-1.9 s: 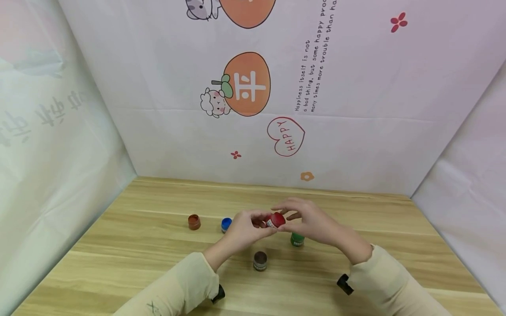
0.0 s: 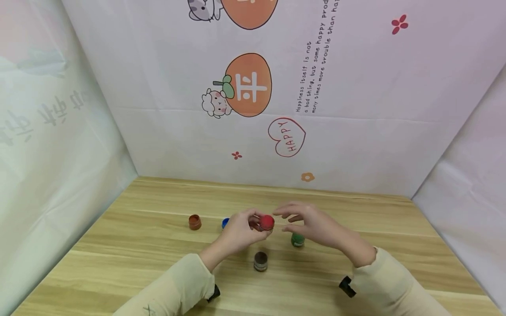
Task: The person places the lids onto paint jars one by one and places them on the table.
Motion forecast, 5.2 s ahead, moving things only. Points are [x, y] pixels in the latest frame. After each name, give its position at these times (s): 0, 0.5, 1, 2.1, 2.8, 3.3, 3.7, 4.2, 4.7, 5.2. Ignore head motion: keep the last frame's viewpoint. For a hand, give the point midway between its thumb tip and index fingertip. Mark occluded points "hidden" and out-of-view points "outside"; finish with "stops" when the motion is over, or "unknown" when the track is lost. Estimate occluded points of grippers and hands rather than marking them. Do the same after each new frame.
red paint jar: [266, 225] [258, 228] [253, 235] [250, 242] stops
red jar lid: [267, 220] [260, 225] [254, 231] [249, 237] stops
reddish-brown paint jar: [195, 222] [195, 222] [195, 222] [195, 222] [195, 222] [195, 222] [194, 220] [196, 217] [200, 211] [214, 210]
reddish-brown jar lid: hidden hidden hidden [358, 244] [355, 242] [355, 242] [351, 244] [345, 242] [334, 238] [320, 231]
left hand: [274, 228] [267, 232] [261, 238] [255, 242] [230, 210] [206, 210] [204, 223] [204, 222] [209, 214] [223, 213]
right hand: [283, 222] [308, 228] [336, 232] [356, 249] [354, 248] [353, 247] [350, 249] [344, 247] [333, 243] [320, 234]

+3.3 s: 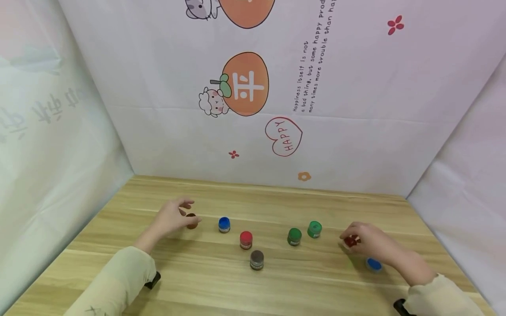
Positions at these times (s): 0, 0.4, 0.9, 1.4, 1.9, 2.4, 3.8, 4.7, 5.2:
reddish-brown paint jar: [191, 221] [190, 219] [192, 216] [196, 210] [210, 209] [228, 218] [259, 227] stops
reddish-brown jar lid: [350, 241] [347, 242] [341, 241] [330, 237] [316, 230] [298, 223] [267, 221] stops
left hand: [202, 209] [201, 222] [201, 221] [206, 213] [220, 212] [237, 221] [266, 230] stops
right hand: [349, 246] [346, 248] [340, 246] [328, 242] [316, 233] [299, 226] [268, 225] stops

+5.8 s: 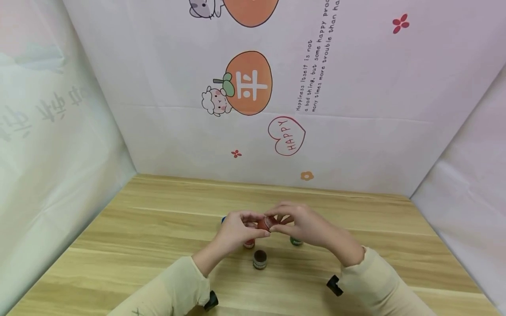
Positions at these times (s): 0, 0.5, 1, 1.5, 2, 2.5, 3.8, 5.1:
reddish-brown paint jar: [263, 226] [264, 226] [266, 227] [268, 229] [269, 229] [268, 230] [268, 231] [235, 241]
reddish-brown jar lid: [270, 222] [271, 223] [273, 225] [275, 226] [276, 228] [275, 227] [275, 228] [236, 237]
left hand: [272, 226] [274, 227] [275, 227] [279, 229] [278, 229] [278, 233] [277, 234] [245, 243]
right hand: [272, 223] [271, 217] [277, 227] [274, 222] [279, 229] [276, 229] [278, 231] [329, 234]

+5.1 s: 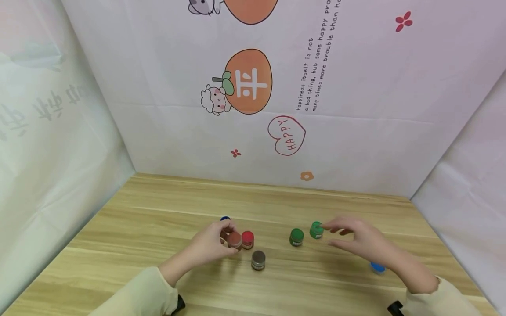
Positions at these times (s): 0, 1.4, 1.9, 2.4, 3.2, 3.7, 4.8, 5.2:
reddish-brown paint jar: [233, 241] [229, 252] stops
reddish-brown jar lid: [235, 238] [228, 249] stops
blue paint jar: [225, 219] [225, 219] [227, 224] [227, 224] [226, 220] [227, 213] [254, 216] [266, 222]
blue jar lid: [378, 267] [377, 263] [374, 259] [369, 256] [368, 251] [354, 239] [304, 216] [284, 219]
left hand: [243, 244] [236, 257] [234, 226] [233, 223] [230, 225] [234, 216] [260, 221] [273, 227]
right hand: [329, 235] [378, 267] [374, 263] [368, 259] [367, 253] [353, 242] [304, 221] [285, 223]

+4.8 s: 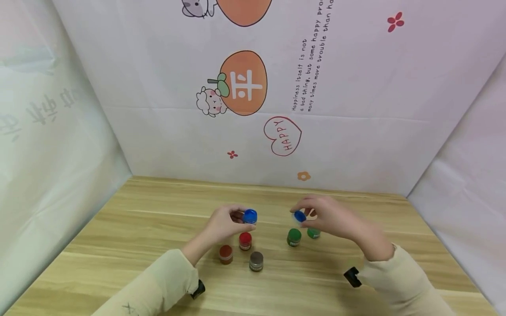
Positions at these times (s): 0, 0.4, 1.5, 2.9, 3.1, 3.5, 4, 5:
blue paint jar: [250, 217] [262, 222] [268, 229] stops
blue jar lid: [300, 216] [280, 219] [274, 225] stops
left hand: [257, 221] [269, 228] [279, 233] stops
right hand: [301, 220] [281, 223] [274, 229] [274, 225] [276, 223] [280, 232] [275, 222] [278, 228]

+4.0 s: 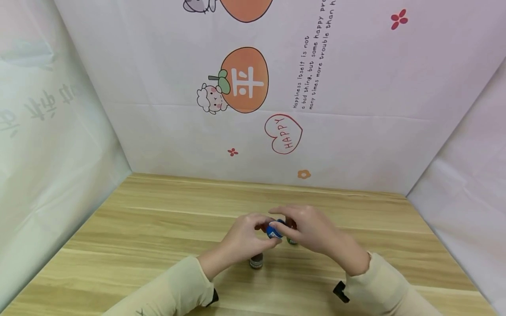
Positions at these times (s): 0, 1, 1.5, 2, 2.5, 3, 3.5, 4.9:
blue paint jar: [273, 232] [270, 230] [269, 230] [268, 228] [267, 227] [267, 228] [267, 231] [263, 228]
blue jar lid: [279, 226] [276, 226] [276, 226] [275, 223] [274, 224] [274, 224] [273, 227] [268, 224]
left hand: [285, 234] [282, 232] [281, 231] [282, 230] [280, 229] [280, 229] [278, 232] [275, 228]

